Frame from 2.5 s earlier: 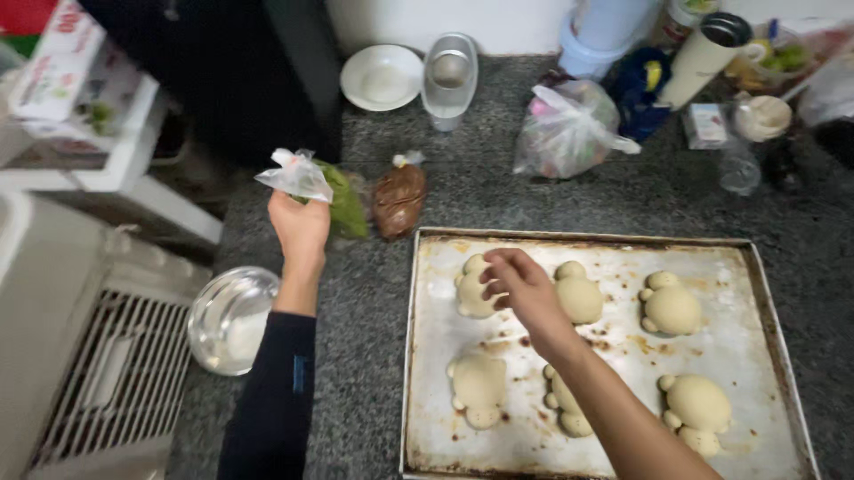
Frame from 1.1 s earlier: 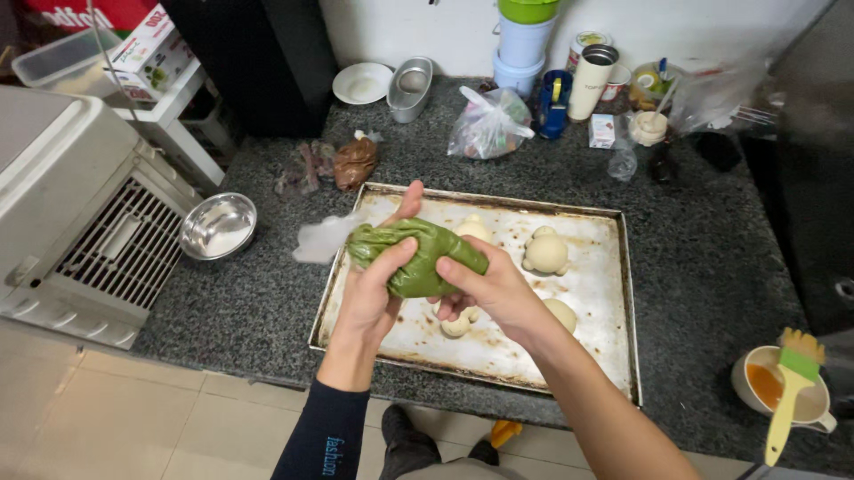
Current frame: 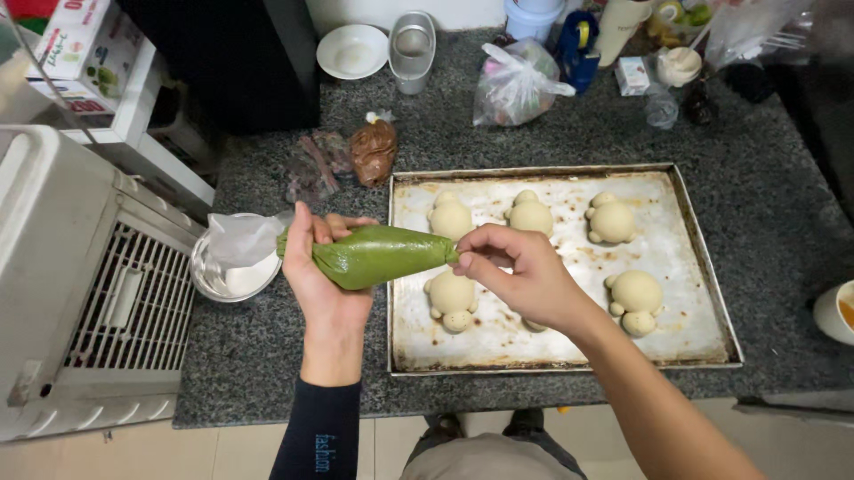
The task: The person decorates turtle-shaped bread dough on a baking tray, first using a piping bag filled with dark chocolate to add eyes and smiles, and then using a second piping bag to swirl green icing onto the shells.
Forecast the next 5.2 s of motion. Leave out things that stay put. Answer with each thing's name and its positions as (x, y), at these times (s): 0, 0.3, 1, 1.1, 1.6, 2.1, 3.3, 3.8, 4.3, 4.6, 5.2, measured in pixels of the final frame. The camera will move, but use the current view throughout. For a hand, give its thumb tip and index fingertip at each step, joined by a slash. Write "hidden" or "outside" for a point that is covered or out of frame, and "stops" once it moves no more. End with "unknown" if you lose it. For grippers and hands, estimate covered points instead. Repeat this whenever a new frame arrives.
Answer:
green icing piping bag: (358, 255) (361, 255) (382, 257) (394, 258) (473, 254) (479, 262) (388, 246) (351, 271) (326, 265) (348, 268) (365, 277)
left hand: (293, 208)/(320, 245) (292, 211)/(323, 246) (314, 209)/(347, 244) (340, 208)/(370, 243) (478, 229)/(487, 213) (486, 233)/(498, 217) (336, 201)/(364, 221) (276, 224)/(336, 230) (230, 221)/(275, 259) (262, 231)/(299, 259) (285, 246)/(317, 270)
right hand: (465, 262)/(461, 260) (473, 253)/(475, 253) (476, 253)/(469, 254) (475, 254)/(464, 254) (460, 256)/(452, 249) (463, 244)/(454, 244) (446, 242)/(441, 250) (446, 238)/(432, 241) (440, 253)/(440, 247) (449, 264)/(449, 233) (461, 260)/(466, 245)

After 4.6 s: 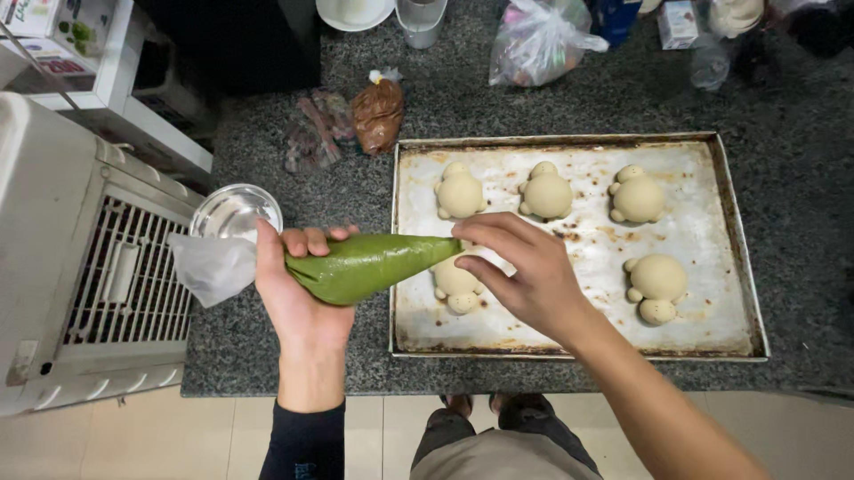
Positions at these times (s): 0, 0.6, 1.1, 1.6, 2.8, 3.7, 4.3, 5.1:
green icing piping bag: (347, 267) (367, 275) (361, 273) (360, 277) (416, 293) (441, 285) stops
left hand: (255, 223)/(295, 255) (283, 235)/(316, 263) (270, 235)/(309, 266) (276, 240)/(310, 268) (401, 256)/(430, 277) (442, 240)/(451, 275) (440, 240)/(447, 274) (433, 244)/(443, 277)
right hand: (458, 264)/(459, 231) (472, 258)/(478, 243) (480, 254)/(474, 247) (473, 270)/(476, 233) (448, 276)/(411, 290) (463, 278)/(439, 296) (461, 279)/(434, 300) (457, 280)/(427, 301)

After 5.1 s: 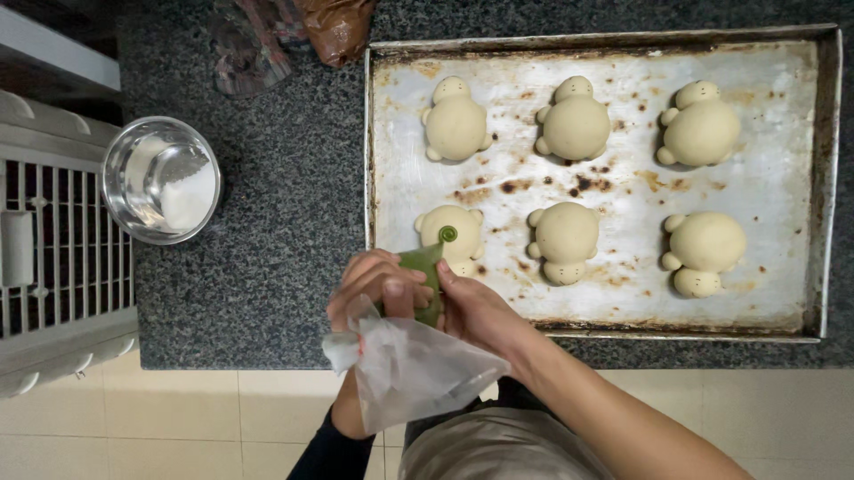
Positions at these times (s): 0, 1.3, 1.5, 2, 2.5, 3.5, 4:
green icing piping bag: (415, 295) (435, 294) (430, 274) (397, 284) (439, 300) (392, 294) (434, 295)
left hand: (399, 272)/(418, 297) (426, 275)/(436, 298) (423, 256)/(434, 281) (388, 267)/(399, 283) (429, 280)/(440, 299) (372, 279)/(393, 298) (426, 276)/(433, 302)
right hand: (444, 261)/(407, 285) (469, 265)/(431, 288) (464, 246)/(434, 282) (430, 253)/(395, 271) (469, 271)/(434, 293) (426, 264)/(396, 289) (466, 264)/(430, 284)

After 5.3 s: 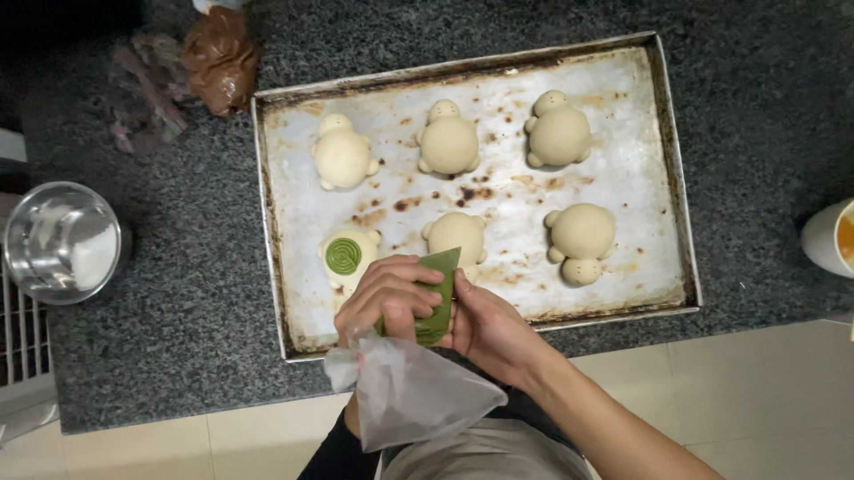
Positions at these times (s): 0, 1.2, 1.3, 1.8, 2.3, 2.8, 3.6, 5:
green icing piping bag: (422, 304) (447, 286) (451, 285) (441, 281) (454, 272) (435, 288) (443, 262) (450, 255)
left hand: (396, 299)/(420, 309) (457, 258)/(451, 283) (463, 258)/(456, 283) (449, 253)/(447, 275) (461, 244)/(458, 270) (437, 264)/(438, 288) (450, 235)/(452, 257) (461, 230)/(456, 247)
right hand: (462, 270)/(418, 284) (467, 263)/(442, 289) (477, 268)/(445, 283) (463, 261)/(430, 275) (478, 253)/(445, 272) (459, 265)/(428, 285) (467, 243)/(437, 267) (473, 241)/(443, 264)

